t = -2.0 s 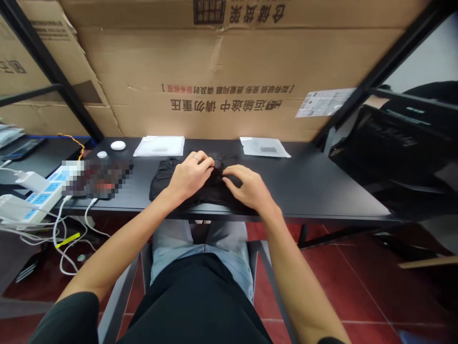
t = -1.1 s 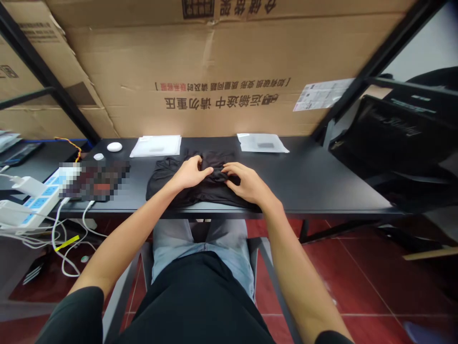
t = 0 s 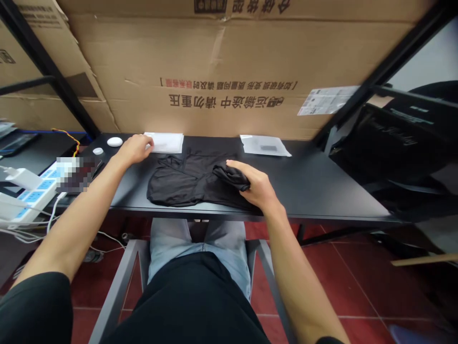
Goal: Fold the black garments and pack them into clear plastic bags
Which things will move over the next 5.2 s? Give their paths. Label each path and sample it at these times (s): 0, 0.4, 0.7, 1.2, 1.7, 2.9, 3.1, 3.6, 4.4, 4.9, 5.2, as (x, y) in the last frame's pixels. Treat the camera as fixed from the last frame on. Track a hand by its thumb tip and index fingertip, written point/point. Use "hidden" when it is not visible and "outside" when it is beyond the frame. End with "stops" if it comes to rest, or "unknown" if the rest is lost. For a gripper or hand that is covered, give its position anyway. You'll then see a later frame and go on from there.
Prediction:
black garment: (230, 176) (259, 161) (253, 165) (212, 190) (211, 178) hidden hidden hidden hidden hidden hidden
clear plastic bag: (163, 142) (202, 163) (210, 173) (213, 168) (212, 163) (208, 170) (208, 170) (199, 169) (205, 175) (251, 122) (267, 140)
left hand: (151, 149)/(153, 148) (192, 168)/(192, 165) (206, 178)/(210, 173) (204, 168)/(209, 170) (195, 172)/(193, 176) (189, 176)/(183, 187) (192, 175)/(180, 187) (190, 174)/(178, 183) (192, 173)/(177, 182) (193, 182)/(195, 173) (191, 189)/(194, 174)
right hand: (243, 185)/(225, 164) (255, 165)/(258, 152) (247, 166)/(249, 146) (222, 193)/(202, 183) (232, 181)/(209, 164) (191, 185)/(193, 182) (188, 180)/(189, 183) (199, 178)/(200, 182) (221, 189)/(216, 170) (268, 134)/(252, 112) (265, 149)/(259, 143)

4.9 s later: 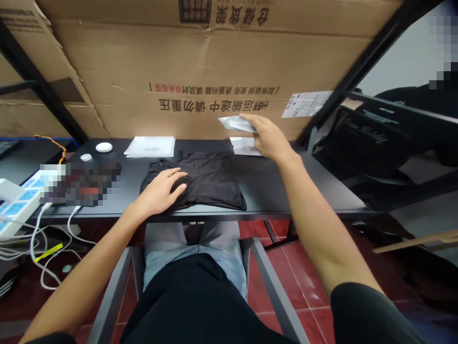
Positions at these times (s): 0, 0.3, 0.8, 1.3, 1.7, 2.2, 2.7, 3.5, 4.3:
black garment: (200, 182) (200, 182) (200, 182) (195, 181) (196, 179) (200, 186) (198, 190) (196, 174) (186, 175)
clear plastic bag: (238, 124) (254, 141) stops
left hand: (185, 184)/(187, 175) (184, 191)/(186, 176) (182, 177)/(181, 165) (181, 153)/(183, 150) (178, 151)/(180, 149) (176, 177)/(179, 176) (162, 209)/(171, 199) (161, 163)/(161, 159) (145, 183)/(150, 181)
right hand: (255, 135)/(239, 115) (254, 150)/(247, 145) (245, 145)/(243, 145) (221, 155)/(219, 154) (226, 152)/(224, 153) (228, 180)/(224, 179) (234, 210)/(225, 201) (230, 161)/(230, 167) (179, 196)/(173, 178)

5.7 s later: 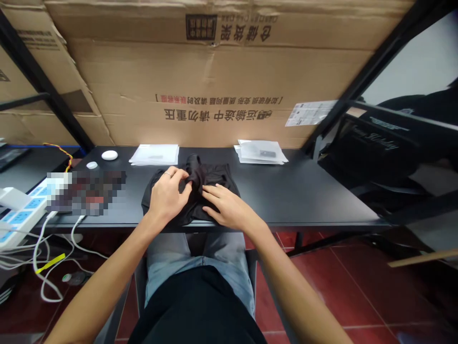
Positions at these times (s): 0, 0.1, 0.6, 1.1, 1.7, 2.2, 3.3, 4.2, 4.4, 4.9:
black garment: (199, 178) (201, 177) (210, 184) (214, 181) (209, 176) (217, 175) (200, 197) (205, 176) (203, 179) (198, 187)
clear plastic bag: (155, 154) (155, 154) (155, 154) (155, 154) (155, 154) (158, 154) hidden (210, 169) (209, 171) (205, 178)
left hand: (188, 181)/(189, 180) (193, 179)/(196, 176) (203, 186)/(199, 177) (214, 178)/(210, 179) (181, 163)/(183, 169) (149, 157)/(151, 156) unknown
right hand: (204, 206)/(197, 195) (201, 208)/(195, 199) (224, 197)/(212, 191) (224, 196)/(216, 187) (225, 181)/(206, 168) (235, 185)/(214, 163) (214, 194)/(193, 192) (219, 173)/(214, 165) (209, 182)/(210, 172) (203, 188)/(203, 191)

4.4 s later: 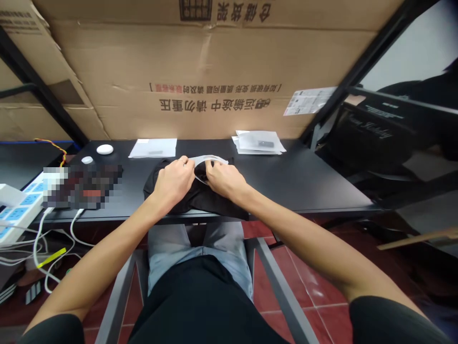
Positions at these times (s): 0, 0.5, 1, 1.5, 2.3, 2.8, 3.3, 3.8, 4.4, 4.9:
black garment: (200, 197) (200, 197) (200, 197) (200, 197) (200, 197) (200, 197) (200, 197) (200, 197) (198, 176) (198, 182)
clear plastic bag: (208, 161) (203, 168) (207, 170) (206, 169) (203, 170) (248, 116) (254, 128) (259, 136) stops
left hand: (192, 169)/(192, 170) (182, 173)/(179, 184) (185, 179)/(177, 188) (192, 178)/(179, 184) (188, 171)/(178, 176) (191, 190)/(193, 177) (190, 190)/(192, 176) (192, 179)/(189, 173) (179, 154)/(180, 153) (176, 178)/(178, 177)
right hand: (208, 174)/(209, 163) (202, 180)/(202, 182) (187, 181)/(189, 185) (192, 180)/(194, 186) (215, 186)/(210, 165) (258, 131)/(250, 106) unknown

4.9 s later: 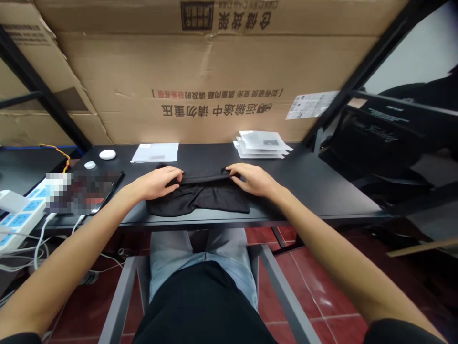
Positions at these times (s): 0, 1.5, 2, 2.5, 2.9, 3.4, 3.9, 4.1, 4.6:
black garment: (200, 192) (200, 191) (189, 191) (191, 188) (208, 187) (204, 192) (199, 188) (198, 185) (215, 195)
left hand: (178, 184)/(180, 182) (162, 182)/(157, 178) (160, 190)/(148, 190) (159, 176)/(155, 174) (202, 183)/(200, 173) (202, 196)/(196, 177) (184, 186)/(176, 190) (190, 180)/(184, 181) (217, 196)/(207, 190)
right hand: (232, 177)/(226, 176) (229, 176)/(246, 183) (214, 184)/(212, 175) (171, 216)/(171, 191) (213, 186)/(204, 175) (212, 197)/(204, 198) (202, 213)/(197, 198) (188, 221)/(182, 198) (218, 205)/(208, 188)

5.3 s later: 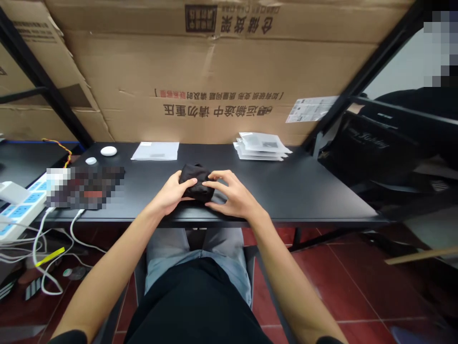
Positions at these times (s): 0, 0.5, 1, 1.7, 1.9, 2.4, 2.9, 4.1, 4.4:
black garment: (197, 183) (208, 190) (219, 181) (207, 195) (197, 199) (201, 179) (198, 184) hidden hidden
clear plastic bag: (156, 151) (156, 151) (163, 152) (203, 173) (206, 175) (200, 171) (201, 174) (195, 180) (201, 187)
left hand: (200, 177)/(197, 173) (183, 172)/(184, 169) (151, 158)/(152, 156) (187, 189)/(192, 190) (181, 184)/(190, 184) (184, 179)/(186, 178) (190, 187)/(181, 183) (175, 184)/(164, 190) (179, 189)/(167, 196)
right hand: (209, 200)/(200, 183) (224, 193)/(205, 179) (229, 190)/(220, 172) (208, 196)/(205, 184) (203, 198)/(192, 189) (214, 180)/(200, 173) (209, 184)/(206, 183) (211, 192)/(212, 197) (225, 199)/(222, 192)

